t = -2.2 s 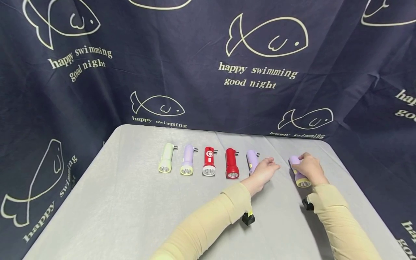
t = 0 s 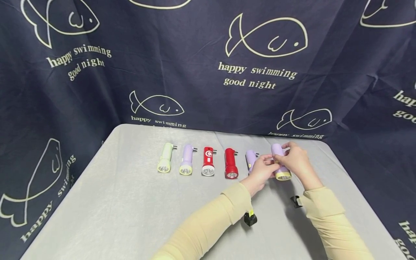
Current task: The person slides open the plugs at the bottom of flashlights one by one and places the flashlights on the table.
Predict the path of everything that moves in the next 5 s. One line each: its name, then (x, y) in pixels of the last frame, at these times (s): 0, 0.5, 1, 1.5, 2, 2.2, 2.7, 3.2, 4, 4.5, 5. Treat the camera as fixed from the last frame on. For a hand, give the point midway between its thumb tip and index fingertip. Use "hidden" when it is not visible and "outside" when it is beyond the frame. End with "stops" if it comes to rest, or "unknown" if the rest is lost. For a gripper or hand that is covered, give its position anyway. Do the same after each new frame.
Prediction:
purple flashlight with yellow rim: (280, 162) (276, 161) (271, 159) (264, 158) (257, 159) (257, 161) (255, 163) (250, 162) (244, 161) stops
left hand: (282, 161) (279, 160) (274, 158) (266, 156) (260, 158) (259, 160) (257, 162) (252, 159) (248, 157) (246, 159) (246, 160)
right hand: (284, 152) (280, 151) (278, 149) (273, 148) (266, 152) (265, 152) (263, 153) (258, 153) (252, 157) stops

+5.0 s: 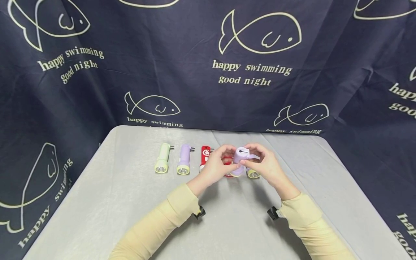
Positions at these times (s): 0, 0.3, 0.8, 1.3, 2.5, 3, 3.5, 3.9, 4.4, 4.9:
left hand: (242, 159) (242, 158) (243, 154) (244, 150) (245, 154) (245, 153) (244, 154) (244, 154) (245, 154) (248, 150)

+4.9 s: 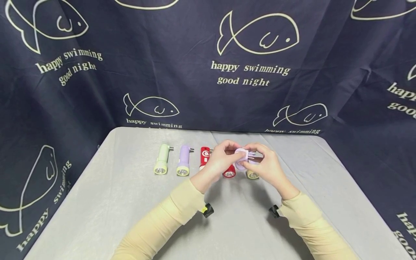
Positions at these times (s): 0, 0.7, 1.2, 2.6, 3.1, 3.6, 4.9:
purple flashlight with yellow rim: (241, 160) (249, 155) (251, 154) (259, 152) (262, 153) (269, 152) (272, 161)
left hand: (247, 151) (251, 152) (249, 156) (259, 153) (264, 154) (271, 155) (280, 170)
right hand: (248, 157) (257, 147) (260, 145) (267, 145) (270, 146) (276, 145) (278, 156)

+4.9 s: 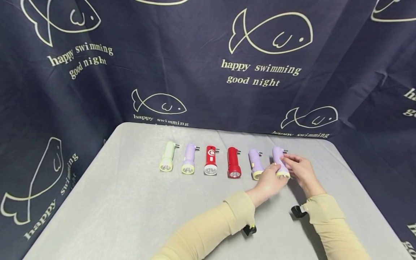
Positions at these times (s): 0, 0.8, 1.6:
left hand: (288, 172) (287, 179) (287, 181)

